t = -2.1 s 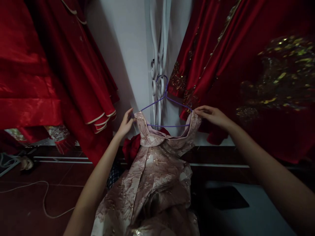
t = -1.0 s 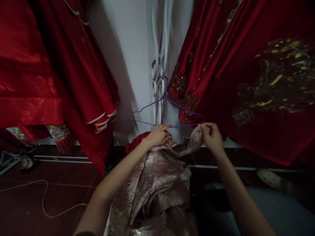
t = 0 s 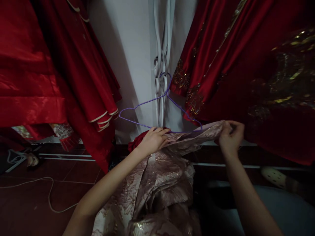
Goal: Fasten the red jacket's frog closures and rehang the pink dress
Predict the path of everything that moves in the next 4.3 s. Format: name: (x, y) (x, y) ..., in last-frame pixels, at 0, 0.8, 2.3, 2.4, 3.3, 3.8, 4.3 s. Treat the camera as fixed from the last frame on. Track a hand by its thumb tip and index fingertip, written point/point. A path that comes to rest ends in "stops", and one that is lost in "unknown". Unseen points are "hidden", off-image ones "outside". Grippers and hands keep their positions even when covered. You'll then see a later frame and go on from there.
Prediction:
pink brocade dress: (157, 185) (159, 180) (157, 179) (158, 178) (157, 182) (157, 184) (156, 185)
red jacket with frog closures: (139, 140) (139, 140) (139, 140) (139, 140) (139, 142) (127, 135) (129, 137)
left hand: (170, 142)/(168, 141) (154, 124)/(155, 126) (127, 122)/(129, 122) (128, 120)/(130, 120) (139, 141)/(137, 140) (134, 107)/(133, 111) (134, 113)/(129, 113)
right hand: (226, 124)/(226, 123) (196, 109)/(195, 108) (197, 107)/(198, 105) (196, 108)/(197, 106) (192, 109)/(194, 109) (192, 109)/(193, 108) unknown

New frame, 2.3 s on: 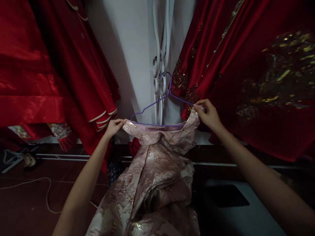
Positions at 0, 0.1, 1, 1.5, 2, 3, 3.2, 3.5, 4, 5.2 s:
pink brocade dress: (155, 177) (155, 176) (153, 180) (154, 182) (153, 184) (150, 188) stops
red jacket with frog closures: (135, 146) (135, 146) (137, 142) (126, 135) (128, 137) (136, 132) (137, 132) (145, 126) (164, 119) (163, 120)
purple wire hanger: (167, 108) (167, 108) (165, 110) (166, 111) (165, 111) (161, 113) (160, 111) (161, 111) stops
left hand: (126, 122)/(127, 122) (127, 120)/(128, 120) (137, 140)/(136, 140) (133, 106)/(131, 111) (133, 113)/(128, 113) (147, 110)/(142, 111) (146, 110)/(142, 112) (147, 112)/(145, 112) (149, 116)/(150, 112) (148, 116)/(150, 111)

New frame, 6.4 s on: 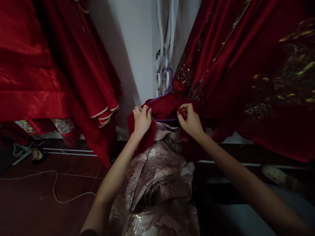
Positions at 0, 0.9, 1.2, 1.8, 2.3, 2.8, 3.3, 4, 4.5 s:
red jacket with frog closures: (165, 113) (165, 121) (165, 119) (164, 120) (165, 118) (165, 119) (165, 121) stops
left hand: (152, 110)/(150, 110) (165, 128)/(160, 122) (166, 128)/(164, 125) (167, 126)/(166, 126) (167, 127)/(167, 127) (167, 127)/(170, 126) (163, 129)/(166, 127) (158, 139)/(159, 138) (150, 140)/(151, 140)
right hand: (177, 114)/(178, 111) (170, 127)/(169, 121) (169, 126)/(167, 121) (170, 123)/(167, 118) (169, 126)/(167, 119) (168, 137)/(171, 118) (177, 136)/(181, 125) (166, 143)/(162, 139) (154, 141)/(156, 137)

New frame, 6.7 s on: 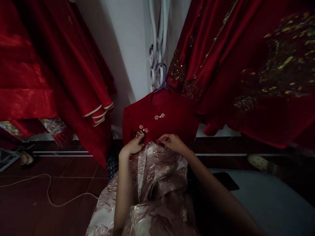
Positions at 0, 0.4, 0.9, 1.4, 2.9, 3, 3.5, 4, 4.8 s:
left hand: (144, 146)/(146, 137) (140, 147)/(139, 136) (146, 143)/(142, 139) (154, 144)/(151, 142) (152, 143)/(152, 143) (153, 143)/(152, 142) (151, 145)/(149, 142) (155, 146)/(149, 142) (154, 146)/(149, 144)
right hand: (161, 140)/(159, 141) (158, 143)/(157, 139) (157, 145)/(156, 142) (162, 137)/(163, 136) (154, 139)/(155, 138) (154, 139)/(154, 137) (163, 139)/(162, 136) (156, 143)/(155, 141) (155, 143)/(154, 141)

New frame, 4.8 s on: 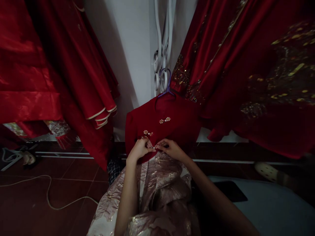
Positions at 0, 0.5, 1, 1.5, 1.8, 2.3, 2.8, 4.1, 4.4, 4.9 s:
pink brocade dress: (151, 193) (151, 193) (151, 193) (151, 193) (151, 193) (151, 193) (151, 193) (151, 193) (157, 175) (157, 177)
red jacket with frog closures: (162, 123) (163, 124) (164, 124) (164, 124) (164, 124) (165, 124) (168, 124) (164, 112) (165, 118) (138, 142)
purple wire hanger: (167, 92) (167, 92) (167, 92) (167, 92) (167, 92) (167, 92) (167, 92) (167, 92) (168, 105) (169, 105)
left hand: (157, 152)/(151, 148) (158, 150)/(152, 147) (156, 142)/(152, 140) (149, 134)/(150, 134) (149, 134)/(150, 134) (160, 127)/(160, 125) (167, 121)/(166, 120) (129, 114)/(131, 110) (132, 126)/(131, 123) (143, 111)/(143, 113)
right hand: (158, 148)/(157, 146) (157, 147)/(157, 145) (160, 150)/(160, 148) (164, 156)/(162, 153) (164, 157)/(163, 154) (170, 159)/(168, 157) (174, 158)/(172, 155) (193, 103)/(192, 108) (196, 107)/(196, 114) (201, 108)/(199, 106)

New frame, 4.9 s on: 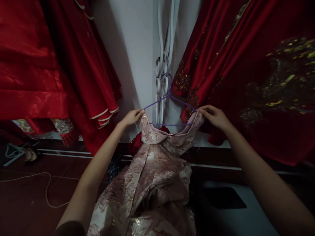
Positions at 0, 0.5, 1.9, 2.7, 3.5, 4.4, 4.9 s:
red jacket with frog closures: (137, 142) (137, 142) (137, 142) (137, 142) (137, 142) (128, 135) (141, 134)
left hand: (144, 113)/(144, 115) (134, 122)/(132, 127) (168, 138)/(170, 137) (128, 123)/(129, 127) (142, 111)/(141, 117) (134, 112)/(134, 115) (154, 102)/(151, 108)
right hand: (200, 112)/(198, 110) (210, 125)/(206, 126) (215, 118)/(215, 117) (196, 107)/(194, 106) (194, 107)/(193, 108) (192, 106)/(192, 108) (183, 109)/(190, 113)

